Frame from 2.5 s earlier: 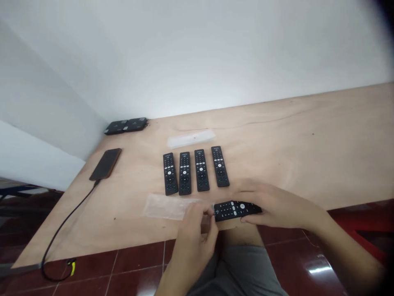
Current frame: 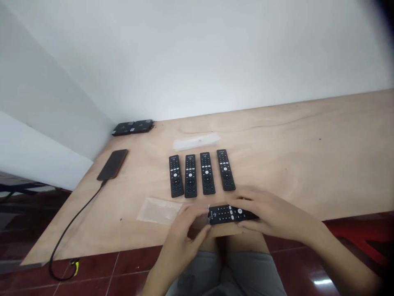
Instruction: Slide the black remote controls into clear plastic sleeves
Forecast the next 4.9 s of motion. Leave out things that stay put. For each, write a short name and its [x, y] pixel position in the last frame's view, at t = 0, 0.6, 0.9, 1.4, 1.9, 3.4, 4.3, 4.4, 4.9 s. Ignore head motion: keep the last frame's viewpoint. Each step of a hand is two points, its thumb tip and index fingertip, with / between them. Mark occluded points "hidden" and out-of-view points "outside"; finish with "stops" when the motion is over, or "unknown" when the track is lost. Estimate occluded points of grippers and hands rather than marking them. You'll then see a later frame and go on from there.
black remote control: [235, 214] [231, 215] [228, 214] [228, 216] [224, 216] [178, 211] [178, 215] [176, 215] [172, 220]
left hand: [206, 223]/[210, 213] [209, 225]/[214, 220] [208, 224]/[212, 215] [209, 231]/[211, 212] [211, 230]/[213, 209] [208, 223]/[221, 203] [197, 228]/[199, 208] [193, 228]/[199, 208] [187, 230]/[192, 210]
right hand: [240, 224]/[223, 203] [235, 226]/[221, 207] [229, 225]/[218, 208] [231, 230]/[218, 212] [228, 227]/[215, 208] [216, 216]/[213, 207] [227, 202]/[227, 213] [227, 200]/[227, 207] [212, 209]/[209, 207]

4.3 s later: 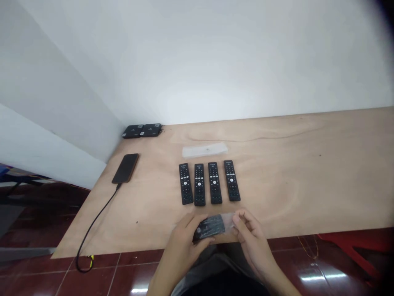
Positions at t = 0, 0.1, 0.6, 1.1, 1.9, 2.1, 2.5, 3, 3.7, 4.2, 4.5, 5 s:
black remote control: [201, 230] [200, 230] [196, 233] [191, 229] [158, 206] [163, 194] [171, 186] stops
clear plastic sleeve: [204, 229] [204, 229] [200, 232] [195, 230] [156, 215] [162, 203] [170, 194] stops
black remote control: [185, 183] [185, 183] [185, 183] [185, 183] [185, 183] [185, 183] [185, 183] [186, 184] [184, 191] [188, 190] [203, 199] [214, 203]
left hand: [207, 234]/[209, 217] [204, 234]/[210, 217] [197, 235]/[203, 218] [186, 231]/[198, 219] [171, 202]/[171, 190] [172, 187]/[173, 174] [177, 178]/[179, 168] [186, 168]/[186, 160] [191, 174]/[190, 174] [175, 176]/[171, 167] [184, 192]/[181, 194] [191, 203]/[189, 198]
right hand: [235, 214]/[234, 223] [236, 213]/[234, 218] [223, 220]/[218, 216] [214, 227]/[214, 234] [202, 239]/[198, 246] [218, 228]/[216, 238] [212, 224]/[200, 219] [201, 218]/[195, 202] [204, 215]/[197, 202] [212, 216]/[208, 200] [230, 199]/[224, 209] [240, 200]/[234, 191]

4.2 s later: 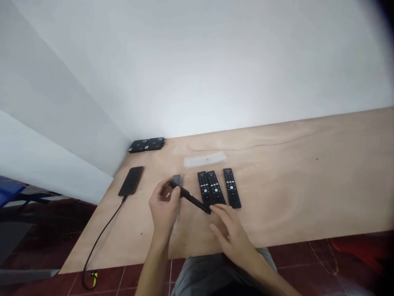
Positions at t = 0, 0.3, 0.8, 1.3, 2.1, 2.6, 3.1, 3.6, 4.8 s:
black remote control: [190, 198] [204, 206] [216, 210] [215, 210] [221, 222] [221, 226] [222, 225] [221, 228] [224, 229]
left hand: [178, 185]/[173, 177] [186, 200]/[184, 202] [193, 211]/[192, 207] [193, 211]/[190, 213] [212, 224]/[210, 211] [217, 224]/[216, 217] [217, 224]/[216, 217] [211, 237]/[212, 223] [200, 241]/[198, 222]
right hand: [214, 224]/[210, 207] [230, 205]/[226, 216] [240, 206]/[235, 198] [240, 204]/[235, 199] [234, 215]/[229, 207] [225, 234]/[220, 215] [228, 233]/[221, 214] [226, 236]/[219, 218] [231, 235]/[225, 218]

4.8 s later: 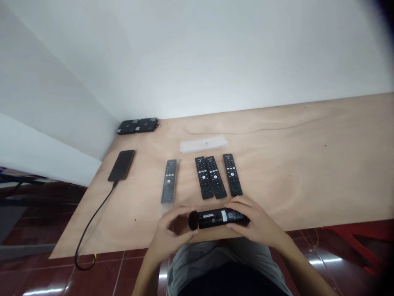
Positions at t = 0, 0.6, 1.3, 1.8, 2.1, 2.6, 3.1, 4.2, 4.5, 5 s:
black remote control: [222, 217] [220, 221] [224, 221] [221, 228] [225, 225] [226, 218] [240, 217] [276, 219] [275, 225] [271, 227]
clear plastic sleeve: hidden hidden hidden hidden hidden [208, 143] [200, 133] [203, 227] [202, 225] [204, 228]
left hand: [196, 230]/[195, 211] [207, 231]/[216, 212] [216, 230]/[226, 211] [214, 224]/[219, 226] [202, 203]/[208, 213] [195, 150]/[195, 151] [180, 146]/[182, 147] [236, 226]/[234, 234] [235, 221]/[235, 228] [235, 222]/[237, 229]
right hand: [229, 223]/[224, 207] [225, 230]/[219, 213] [229, 227]/[223, 213] [226, 230]/[218, 215] [227, 229]/[220, 210] [227, 226]/[222, 209] [237, 226]/[234, 205] [278, 230]/[266, 209] [275, 233]/[259, 212] [273, 235]/[255, 213]

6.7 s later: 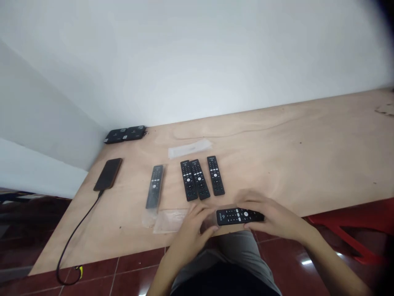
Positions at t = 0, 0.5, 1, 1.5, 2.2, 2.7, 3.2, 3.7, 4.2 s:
black remote control: [243, 215] [242, 215] [241, 216] [234, 219] [215, 221] [209, 219] [203, 220] [200, 218] [202, 228]
clear plastic sleeve: [186, 220] [187, 216] [186, 220] [185, 222] [186, 224] [185, 223] [192, 222] [207, 217] [212, 229]
left hand: [214, 226]/[220, 212] [215, 226]/[226, 213] [217, 224]/[223, 216] [219, 226]/[221, 213] [219, 228]/[224, 207] [217, 227]/[221, 207] [223, 222]/[232, 201] [218, 224]/[224, 207] [211, 234]/[224, 221]
right hand: [244, 228]/[230, 207] [246, 223]/[233, 206] [246, 222]/[232, 207] [237, 228]/[223, 208] [223, 234]/[214, 208] [236, 214]/[229, 204] [227, 213]/[230, 217] [237, 201]/[240, 212] [231, 234]/[242, 251]

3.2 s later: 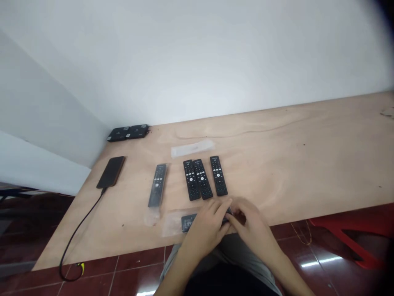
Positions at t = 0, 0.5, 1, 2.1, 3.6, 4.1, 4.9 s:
black remote control: [207, 220] [204, 217] [207, 227] [165, 203] [162, 178] stops
clear plastic sleeve: [195, 221] [210, 217] [216, 229] [177, 207] [170, 190] stops
left hand: [226, 222]/[235, 202] [221, 223]/[227, 207] [214, 233]/[227, 221] [167, 206]/[187, 208] [162, 222]/[166, 208] [162, 215]/[170, 213] [194, 161]/[192, 157]
right hand: [230, 213]/[233, 217] [240, 201]/[243, 213] [235, 234]/[245, 251] [185, 223]/[185, 231] [171, 226]/[163, 211] [201, 217]/[192, 216] [204, 206]/[198, 189]

